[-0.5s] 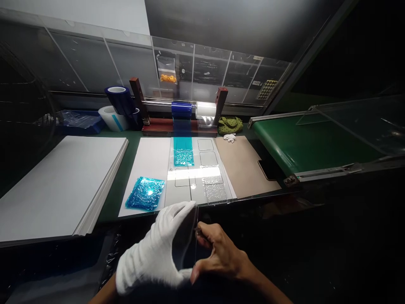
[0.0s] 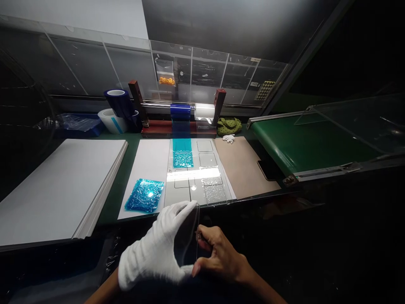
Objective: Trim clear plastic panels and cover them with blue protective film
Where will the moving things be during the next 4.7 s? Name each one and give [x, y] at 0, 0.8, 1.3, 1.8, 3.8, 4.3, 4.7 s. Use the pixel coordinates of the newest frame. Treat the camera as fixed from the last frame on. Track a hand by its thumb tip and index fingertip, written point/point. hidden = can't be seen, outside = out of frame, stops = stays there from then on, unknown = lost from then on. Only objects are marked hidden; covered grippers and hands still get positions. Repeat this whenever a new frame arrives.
slim metal trimming knife: [199, 236] [251, 181] [258, 179] stops
clear plastic panel: [187, 238] [199, 201] [203, 189] [210, 174] stops
plastic panel with blue film: [183, 159] [183, 159] [183, 159] [183, 159] [181, 161] [183, 165] [184, 198]
blue protective film strip: [182, 144] [182, 144] [182, 144] [182, 144] [179, 144] [182, 146] [181, 167]
right hand: [187, 278]/[203, 249] [248, 181]/[247, 174] [205, 200]/[210, 173] [218, 170]/[219, 150] [216, 164]/[215, 156] [193, 167]/[196, 176] [193, 201]/[198, 212]

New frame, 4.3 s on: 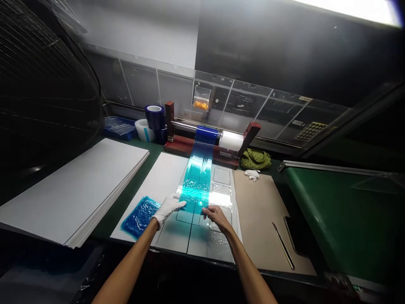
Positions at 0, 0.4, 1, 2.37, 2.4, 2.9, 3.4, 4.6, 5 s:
slim metal trimming knife: [283, 245] [283, 245] [283, 245] [222, 226] [222, 227] [260, 250] [245, 270] [244, 282] [251, 251]
clear plastic panel: [220, 245] [220, 245] [220, 245] [220, 245] [220, 245] [220, 245] [220, 245] [190, 206] [191, 204]
plastic panel with blue film: [194, 196] [182, 240] [181, 235] stops
blue protective film strip: [198, 176] [190, 201] [191, 202] [190, 194] stops
left hand: [187, 202]/[182, 201] [172, 247]/[157, 249] [166, 259]/[156, 263] [198, 241]/[208, 229] [198, 241]/[208, 229] [207, 246]/[207, 237] [214, 263]/[213, 252] [190, 191]/[187, 191] [194, 189]/[192, 185]
right hand: [203, 208]/[204, 218] [191, 256]/[193, 271] [188, 266]/[188, 280] [218, 224]/[215, 228] [219, 224]/[216, 228] [258, 245]/[252, 244] [248, 270]/[245, 270] [246, 285]/[244, 284] [251, 248]/[249, 248]

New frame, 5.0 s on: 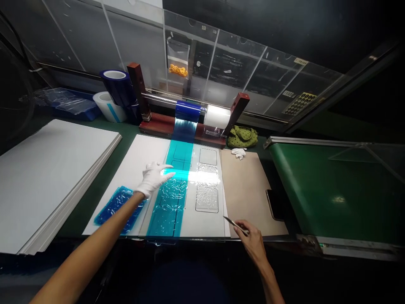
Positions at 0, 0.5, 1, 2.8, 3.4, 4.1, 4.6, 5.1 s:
slim metal trimming knife: [235, 225] [214, 176] [237, 181] [241, 209] [217, 205] [164, 210] [194, 216] [199, 227]
clear plastic panel: [207, 198] [207, 198] [207, 198] [179, 165] stops
plastic panel with blue film: [165, 222] [165, 222] [165, 222] [165, 222] [165, 222] [165, 222] [165, 222] [162, 235]
left hand: [176, 175]/[173, 170] [197, 193]/[197, 185] [199, 190]/[198, 186] [179, 156]/[173, 156] [152, 170]/[147, 165] [154, 225]/[154, 215] [146, 239]/[150, 243] [141, 243]/[145, 243]
right hand: [235, 226]/[233, 224] [206, 178]/[205, 183] [229, 183]/[226, 187] [236, 216]/[234, 219] [218, 212]/[212, 205] [165, 207]/[157, 205] [202, 210]/[192, 208] [210, 220]/[200, 213]

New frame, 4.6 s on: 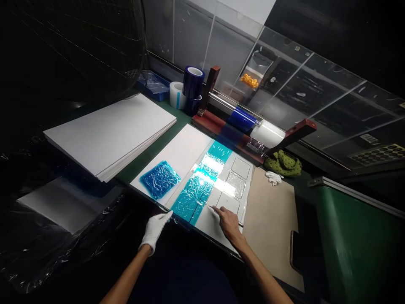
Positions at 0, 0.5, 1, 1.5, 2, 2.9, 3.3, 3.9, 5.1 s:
slim metal trimming knife: [221, 215] [226, 223] [199, 198] [203, 198] [222, 203] [213, 179] [228, 197] [212, 205] [218, 226]
clear plastic panel: [199, 187] [199, 187] [199, 187] [199, 187] [199, 187] [199, 187] [199, 187] [199, 186] [157, 181]
plastic panel with blue film: [187, 209] [185, 215] [182, 214] [163, 197] [160, 179] [160, 180] [160, 180] [160, 180] hidden
blue protective film strip: [206, 176] [208, 172] [207, 173] [218, 159] stops
left hand: [172, 211]/[171, 216] [172, 212]/[172, 214] [169, 210]/[169, 216] [146, 197]/[147, 196] [156, 177]/[147, 173] [197, 179]/[195, 173] [197, 183]/[191, 177] [193, 191]/[195, 192] [138, 213]/[133, 224]
right hand: [223, 214]/[213, 207] [228, 226]/[220, 215] [195, 194]/[188, 191] [202, 199]/[195, 191] [224, 207]/[217, 196] [212, 175]/[207, 174] [233, 199]/[225, 193] [216, 209]/[211, 201] [220, 234]/[218, 230]

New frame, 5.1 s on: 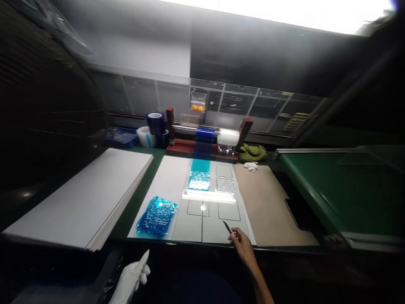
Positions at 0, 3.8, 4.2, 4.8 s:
slim metal trimming knife: [230, 231] [267, 213] stops
right hand: [232, 234]/[230, 232] outside unknown

